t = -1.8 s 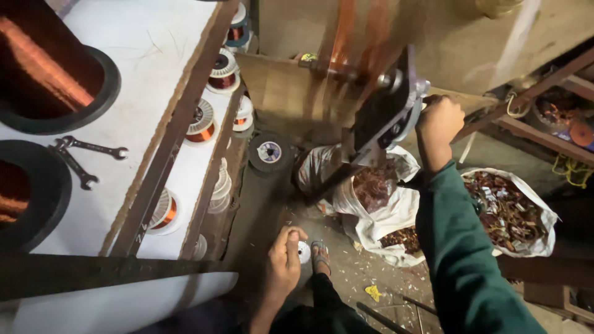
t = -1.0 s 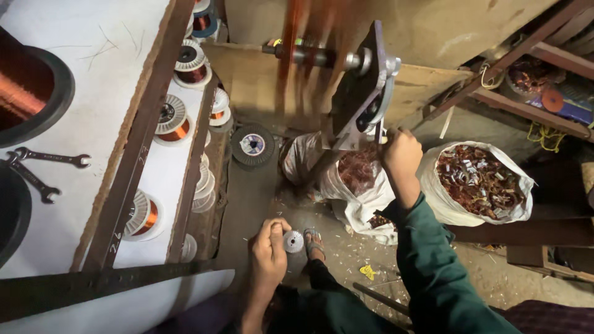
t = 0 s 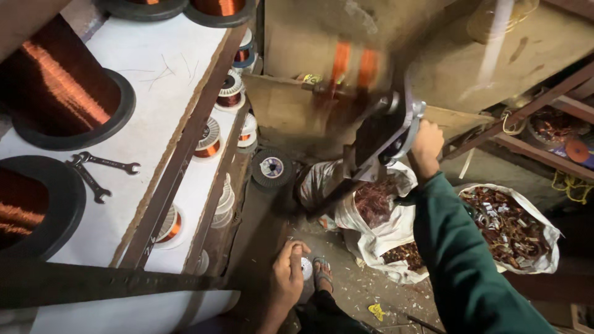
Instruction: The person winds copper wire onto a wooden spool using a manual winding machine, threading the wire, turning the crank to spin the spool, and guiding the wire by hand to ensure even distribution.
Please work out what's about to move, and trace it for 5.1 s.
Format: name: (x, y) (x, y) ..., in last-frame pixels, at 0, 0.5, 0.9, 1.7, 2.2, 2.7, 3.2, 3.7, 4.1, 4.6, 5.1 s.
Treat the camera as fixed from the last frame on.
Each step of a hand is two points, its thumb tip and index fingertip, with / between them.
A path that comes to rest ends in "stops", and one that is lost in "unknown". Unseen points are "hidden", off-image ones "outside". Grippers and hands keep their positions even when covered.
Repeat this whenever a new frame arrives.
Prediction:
wooden winding spool frame with copper coils: (357, 91) (334, 101) (337, 118) (373, 66) (337, 104) (337, 139) (329, 103) (333, 64) (336, 57) (336, 59) (334, 62)
winding machine crank handle: (423, 135) (411, 156) (409, 161) hidden hidden hidden hidden hidden hidden hidden hidden
thin copper feed wire: (301, 245) (297, 243) (304, 235) (309, 194) hidden hidden hidden hidden hidden hidden hidden
left hand: (296, 247)/(305, 249) (294, 247)/(301, 251) (302, 239)/(308, 241) (307, 199)/(311, 196) (293, 171)/(297, 171) (277, 116)/(288, 124) (309, 95)/(318, 99) (313, 98)/(315, 107) (216, 72)/(222, 69) (186, 71)/(197, 58) (196, 77)/(202, 67)
right hand: (412, 122)/(418, 124) (395, 150)/(402, 153) (397, 158)/(401, 160) (379, 176)/(376, 149) (362, 167)/(327, 181) (359, 198)/(343, 195) (349, 179)/(338, 181) (303, 115)/(315, 105) (309, 118)/(313, 110) (302, 119)/(310, 115) (299, 117)/(307, 113)

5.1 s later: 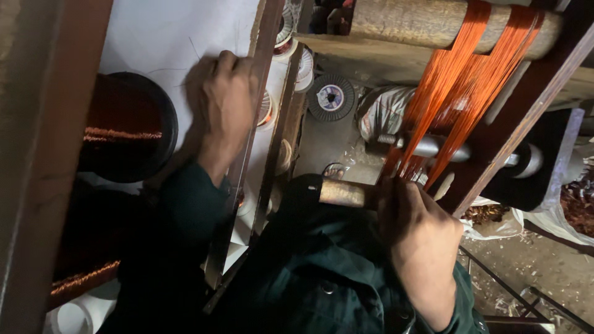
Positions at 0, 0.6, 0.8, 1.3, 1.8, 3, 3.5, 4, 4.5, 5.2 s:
wooden winding spool frame with copper coils: (455, 113) (460, 111) (464, 110) (459, 115) (470, 112) (471, 109) (479, 111) (468, 135) (478, 132) (474, 127)
short copper tie wire: (234, 51) (201, 28) (224, 28) (375, 143) (402, 165) (403, 172) (396, 159) (392, 156) (388, 152) (387, 150)
left hand: (244, 75)/(251, 58) (198, 30)/(196, 16) (224, 33)/(227, 19) (363, 145)/(374, 138) (398, 165)/(407, 151) (391, 172)/(400, 157) (385, 162)/(394, 150) (364, 148)/(370, 145) (372, 147)/(387, 144) (374, 144)/(388, 140)
right hand: (384, 196)/(395, 190) (394, 200)/(406, 195) (397, 195)/(407, 195) (388, 183)/(399, 185) (391, 180)/(403, 170) (414, 196)/(421, 180) (396, 177)/(410, 160) (388, 171)/(400, 165) (389, 161)/(402, 158) (388, 161)/(402, 156)

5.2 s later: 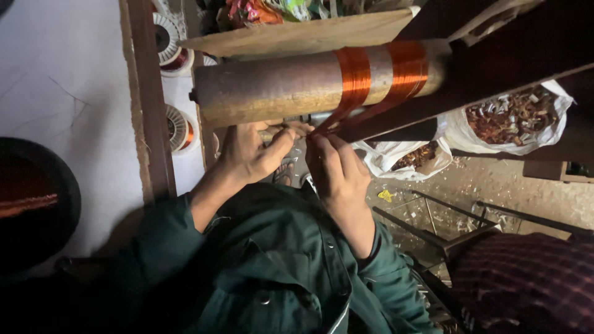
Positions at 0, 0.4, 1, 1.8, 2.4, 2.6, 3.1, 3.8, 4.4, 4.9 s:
wooden winding spool frame with copper coils: (376, 88) (377, 87) (374, 84) (372, 80) (371, 74) (371, 78) (371, 84) (378, 81) stops
short copper tie wire: (306, 133) (309, 139) (308, 143) (307, 145) (311, 150) (305, 155) (301, 155) (303, 150) (306, 146) (309, 148)
left hand: (291, 131)/(305, 123) (293, 138)/(307, 131) (299, 147)/(304, 130) (299, 151)/(297, 144) (302, 152)/(294, 150) (301, 150)/(292, 148) (294, 151)/(290, 147) (291, 157)/(282, 155) (300, 151)/(287, 147) (294, 149)/(288, 151)
right hand: (312, 143)/(320, 136) (319, 163)/(324, 161) (312, 150)/(313, 142) (311, 149)/(311, 144) (314, 162)/(321, 151) (303, 178)/(306, 170) (307, 176)/(310, 172) (308, 156)/(306, 149) (311, 151)/(312, 148) (314, 156)/(317, 150)

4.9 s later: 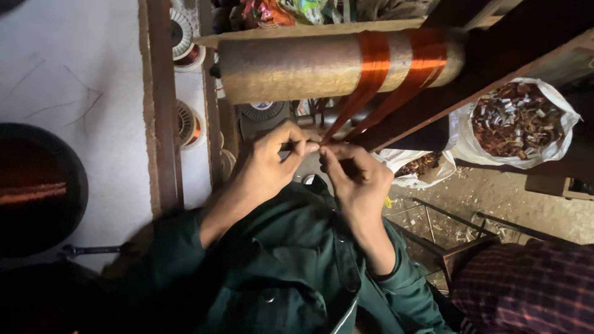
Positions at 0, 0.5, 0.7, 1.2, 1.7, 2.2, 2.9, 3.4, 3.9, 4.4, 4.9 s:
wooden winding spool frame with copper coils: (390, 83) (388, 92) (376, 91) (360, 79) (384, 145) (408, 52) (351, 41) (343, 59) (354, 35) (363, 13) (334, 68)
winding machine crank handle: hidden hidden hidden (441, 126) (441, 126) (442, 148) (456, 139) (473, 117) (476, 63) (432, 110) (458, 147)
thin copper feed wire: hidden hidden hidden hidden (319, 236) (304, 251) (302, 262) (300, 268) (303, 268) (298, 268) (294, 272)
left hand: (305, 147)/(300, 148) (313, 151)/(299, 150) (305, 143)/(301, 137) (314, 189)/(301, 181) (315, 242)/(320, 232) (304, 255)/(307, 249) (299, 267)/(304, 260) (299, 273)/(304, 268) (302, 273)/(307, 269) (294, 276)/(301, 269) (294, 279)/(300, 270)
right hand: (325, 154)/(329, 148) (350, 178)/(350, 174) (364, 173)/(363, 170) (364, 191)/(359, 161) (407, 240)/(375, 218) (430, 147)/(435, 135) (447, 137)/(448, 131) (466, 112)/(467, 106) (470, 47)/(471, 53) (421, 102)/(429, 103) (442, 142)/(450, 138)

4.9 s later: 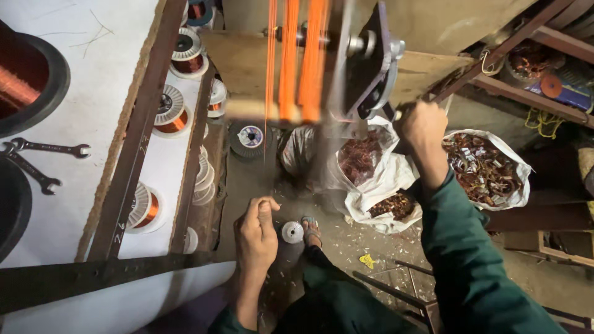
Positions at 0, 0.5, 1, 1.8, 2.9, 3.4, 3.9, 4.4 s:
wooden winding spool frame with copper coils: (306, 56) (310, 39) (305, 51) (311, 57) (323, 32) (312, 36) (314, 41) (326, 43)
winding machine crank handle: (413, 117) (407, 67) (388, 120) (405, 70) (416, 62) (393, 117) (422, 71) (396, 109)
thin copper feed wire: (266, 200) (273, 200) (269, 198) (278, 201) stops
left hand: (265, 202)/(273, 205) (268, 203)/(277, 204) (265, 201)/(274, 203) (273, 203)/(283, 205) (275, 198)/(285, 200) stops
right hand: (399, 113)/(406, 112) (397, 53)/(400, 58) (377, 112)/(386, 115) (394, 58)/(398, 64) (411, 52)/(412, 55) (384, 113)/(391, 112) (417, 63)/(416, 61) (382, 96)/(392, 100)

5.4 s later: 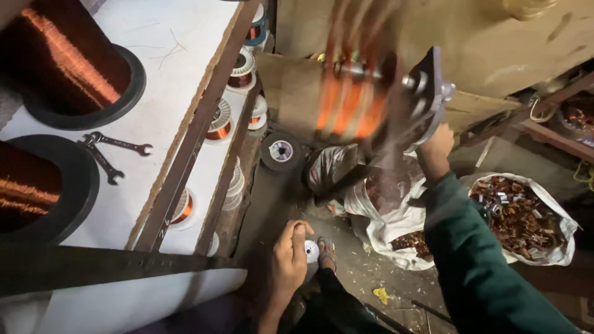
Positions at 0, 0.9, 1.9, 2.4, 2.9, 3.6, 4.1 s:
wooden winding spool frame with copper coils: (360, 79) (360, 73) (382, 63) (379, 66) (372, 68) (381, 63) (369, 67)
winding machine crank handle: (436, 137) (460, 121) (462, 143) (445, 133) (436, 172) (453, 122) (428, 166)
right hand: (422, 126)/(429, 130) (454, 106)/(458, 111) (452, 136)/(452, 130) (431, 118)/(436, 122) (428, 166)/(432, 165) (445, 108)/(448, 115) (418, 159)/(426, 160)

